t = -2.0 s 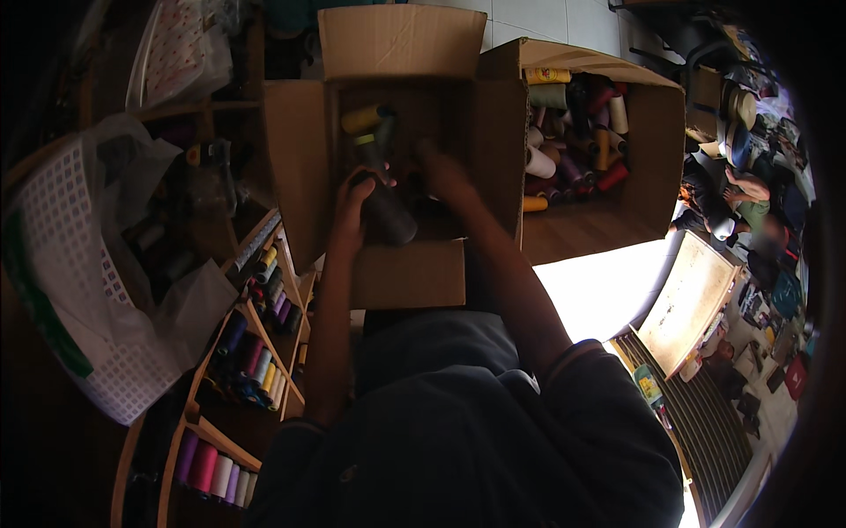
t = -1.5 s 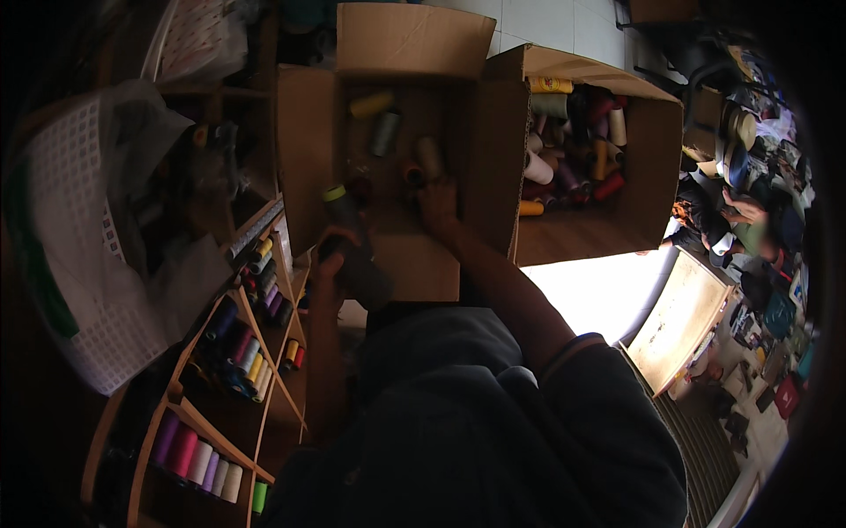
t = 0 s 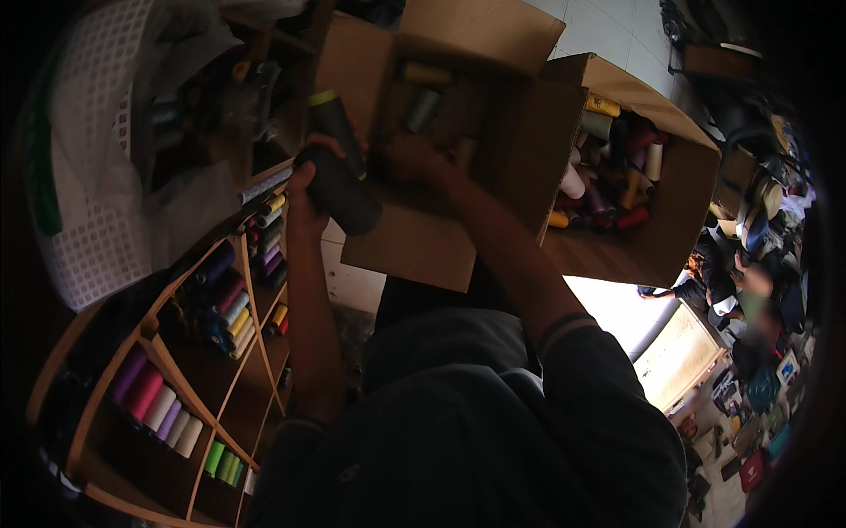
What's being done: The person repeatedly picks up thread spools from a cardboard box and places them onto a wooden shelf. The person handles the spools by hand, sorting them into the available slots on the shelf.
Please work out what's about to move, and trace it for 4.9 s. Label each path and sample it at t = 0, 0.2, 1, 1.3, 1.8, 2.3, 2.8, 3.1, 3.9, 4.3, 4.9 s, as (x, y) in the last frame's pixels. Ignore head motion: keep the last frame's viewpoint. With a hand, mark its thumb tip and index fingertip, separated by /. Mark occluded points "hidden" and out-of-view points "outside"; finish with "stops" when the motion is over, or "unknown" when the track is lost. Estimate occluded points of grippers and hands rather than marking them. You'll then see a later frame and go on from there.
large dark gray thread spool: (340, 191) (342, 196) (359, 267) (343, 346) (334, 430) (344, 442) (317, 423) (319, 407) (325, 409) (319, 408) (306, 409)
gray thread spool with lime core: (336, 128) (334, 134) (345, 210) (323, 301) (306, 415) (321, 437) (295, 420) (296, 401) (302, 401) (295, 401) (283, 403)
dark red thread spool: hidden hidden (400, 186) (363, 240) (314, 391) (296, 421) (253, 393) (232, 374) hidden hidden hidden
dark red thread spool: hidden hidden (467, 195) (410, 236) (331, 379) (302, 415) (259, 388) (236, 369) (231, 358) (210, 324) (204, 325)
left hand: (305, 165)/(338, 150) (310, 171)/(341, 157) (315, 250)/(352, 227) (296, 342)/(330, 310) (307, 438)/(304, 407) (326, 449)/(330, 433) (301, 429)/(302, 415) (305, 412)/(306, 395) (311, 413)/(313, 396) (303, 411)/(307, 395) (290, 411)/(293, 398)
right hand: (393, 169)/(392, 158) (391, 170)/(389, 165) (424, 180)/(421, 159) (357, 224)/(349, 196) (300, 394)/(284, 376) (289, 423)/(274, 413) (249, 398)/(234, 387) (227, 383)/(220, 372) (210, 368)/(200, 357) (191, 333)/(180, 322) (190, 331)/(179, 322)

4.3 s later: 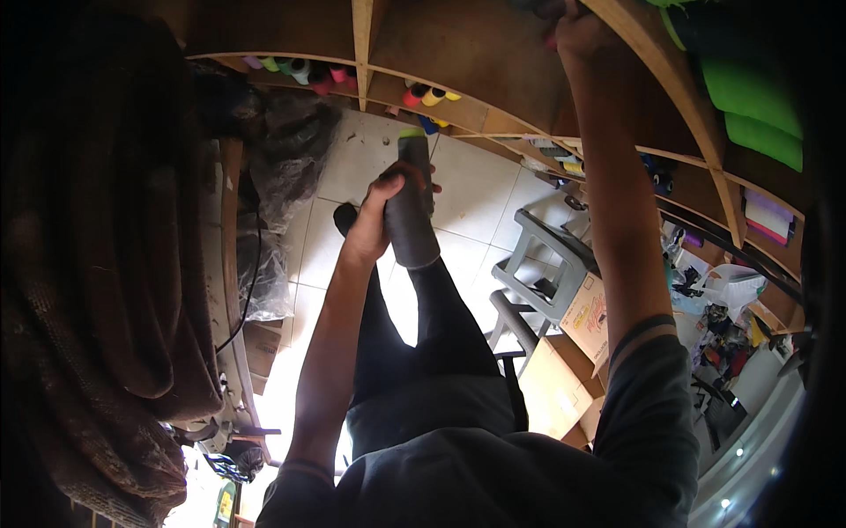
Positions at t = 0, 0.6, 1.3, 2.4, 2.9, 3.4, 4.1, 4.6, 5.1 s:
large dark gray thread spool: (410, 224) (435, 204) (442, 83) hidden hidden hidden hidden hidden hidden
gray thread spool with lime core: (414, 154) (442, 133) (450, 12) hidden hidden hidden hidden hidden hidden
dark red thread spool: (553, 38) (562, 35) (578, 45) (578, 45) (578, 45) (578, 45) hidden hidden hidden
left hand: (394, 177)/(422, 186) (428, 152)/(448, 165) (458, 33)/(449, 47) outside outside (472, 4)/outside (346, 226)/(344, 195) (409, 313)/(410, 295) (534, 367)/(535, 361)
right hand: (559, 0)/(578, 2) (569, 7)/(586, 7) outside outside outside outside (507, 217)/(520, 183) (552, 356)/(567, 345) (558, 396)/(576, 390)

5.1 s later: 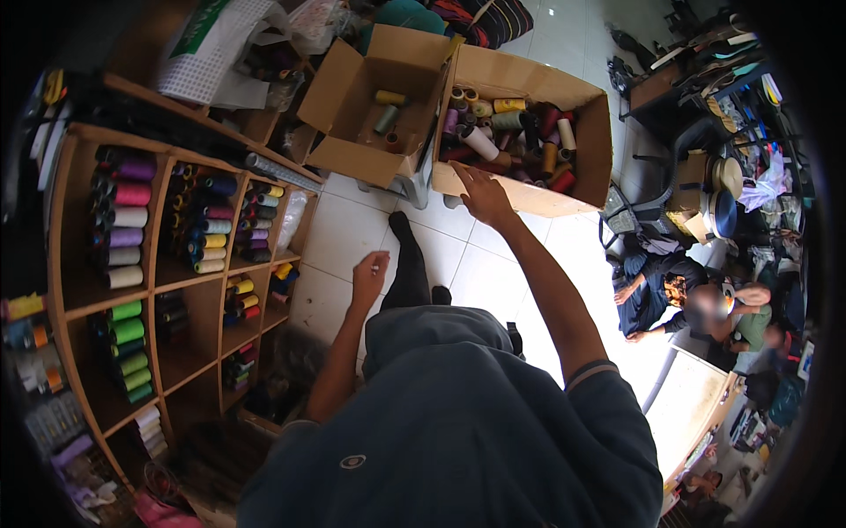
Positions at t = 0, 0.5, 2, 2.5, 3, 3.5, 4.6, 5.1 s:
cream thread spool: hidden (409, 142) hidden (416, 133) (408, 119) hidden (417, 132) (419, 138)
tan thread spool: hidden hidden hidden (388, 150) hidden hidden hidden (372, 166)
left hand: (386, 258)/(387, 253) (387, 149)/(389, 140) (386, 159)/(381, 148) (390, 160)/(392, 147) (399, 157)/(398, 144) (397, 157)/(400, 147) (387, 144)/(374, 147) (399, 146)/(393, 149)
right hand: (463, 197)/(457, 169) (430, 195)/(450, 188) (413, 144)/(415, 141) (406, 138)/(417, 134) (396, 117)/(411, 114) (401, 130)/(405, 117) (402, 110)/(417, 110) (408, 114)/(424, 115)

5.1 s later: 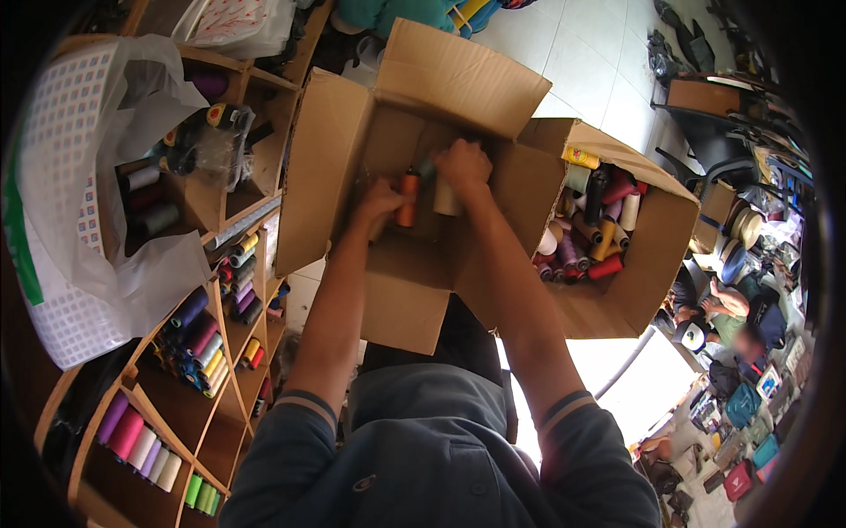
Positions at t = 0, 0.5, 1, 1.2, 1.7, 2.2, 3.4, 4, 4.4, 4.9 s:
yellow thread spool: hidden hidden (454, 154) (452, 162) (448, 228) (360, 449) (249, 473) (208, 420) (197, 405) (206, 425)
cream thread spool: (448, 195) (451, 195) (470, 214) (488, 243) (533, 356) (450, 525) (278, 487) (219, 414) (198, 390) (202, 405)
gray-green thread spool: (426, 169) (414, 194) (403, 218) (399, 227) (415, 369) (336, 520) (296, 511) (250, 464) (254, 460) (254, 456)
orange thread spool: (407, 198) (442, 217) (420, 194) (411, 204) (371, 279) (311, 432) (302, 456) (254, 417) (264, 414) (266, 411)
tan thread spool: (378, 224) (385, 232) (392, 240) (387, 260) (396, 324) (358, 436) (327, 459) (279, 425) (288, 428) (289, 425)
left hand: (417, 198)/(403, 188) (449, 207)/(447, 192) (422, 200)/(399, 187) (409, 217)/(398, 196) (355, 304)/(369, 256) (308, 455)/(293, 415) (304, 472)/(292, 450) (252, 429)/(258, 414) (263, 428)/(265, 413) (264, 425)/(267, 409)
right hand: (432, 156)/(454, 152) (436, 156)/(463, 146) (447, 159)/(464, 151) (456, 173)/(465, 158) (477, 250)/(473, 232) (417, 428)/(402, 427) (254, 458)/(248, 457) (207, 408)/(197, 400) (187, 391)/(179, 385) (188, 409)/(179, 405)

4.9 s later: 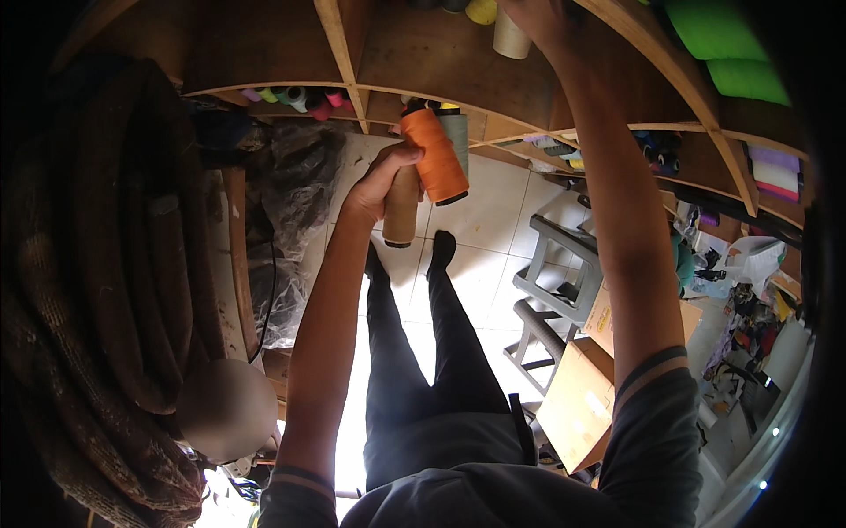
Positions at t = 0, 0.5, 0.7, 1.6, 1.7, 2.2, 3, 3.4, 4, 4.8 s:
cream thread spool: (513, 32) (519, 65) (508, 73) (517, 23) (514, 23) (526, 27) stops
gray-green thread spool: (453, 140) (456, 142) (454, 143) (454, 146) (454, 145) (475, 112) (540, 70) (524, 62) (539, 41) (543, 38)
orange thread spool: (434, 156) (432, 154) (430, 154) (428, 159) (428, 158) (443, 120) (448, 101) (449, 101) (451, 111) (438, 125)
tan thread spool: (400, 206) (403, 205) (401, 203) (396, 205) (396, 204) (409, 170) (420, 156) (418, 154) (416, 164) (404, 181)
left hand: (419, 150)/(422, 153) (417, 147)/(424, 154) (413, 148)/(423, 152) (413, 152)/(417, 157) (413, 150)/(417, 156) (429, 109)/(434, 121) (439, 94)/(454, 95) (440, 94)/(454, 99) (442, 106)/(440, 112) (429, 117)/(433, 125)
right hand: outside (553, 73)/(512, 66) (522, 84)/(488, 72) (514, 17)/(535, 14) (513, 16)/(535, 15) (469, 79)/(461, 74) (531, 75)/(522, 59) (489, 79)/(521, 54) (524, 38)/(549, 34) (521, 38)/(551, 47)

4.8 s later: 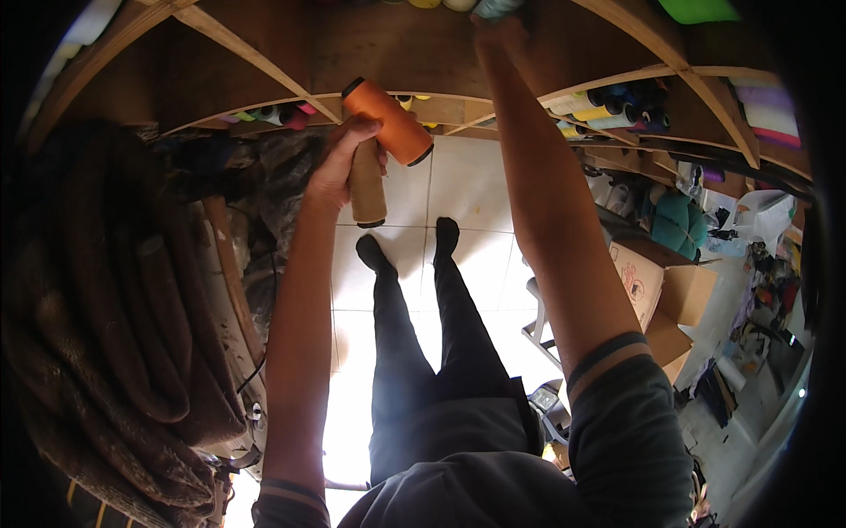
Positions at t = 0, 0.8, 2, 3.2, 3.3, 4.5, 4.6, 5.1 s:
orange thread spool: (387, 121) (458, 54) (461, 11) (468, 14) (468, 14) (468, 14) (468, 14) hidden
tan thread spool: (366, 182) (398, 150) (407, 100) (438, 5) (440, 11) (440, 11) (440, 11) hidden
left hand: (374, 117)/(386, 121) (425, 92)/(410, 84) (409, 63)/(392, 49) (439, 8)/outside (421, 22)/outside (403, 296)/(380, 297) (475, 287)/(450, 285) (623, 386)/(626, 383)
right hand: (473, 12)/(507, 14) (442, 51)/(456, 25) (459, 4)/outside (470, 23)/(476, 3) (473, 38)/(486, 13) (573, 361)/(578, 355) (586, 377)/(599, 369) (587, 407)/(610, 401)

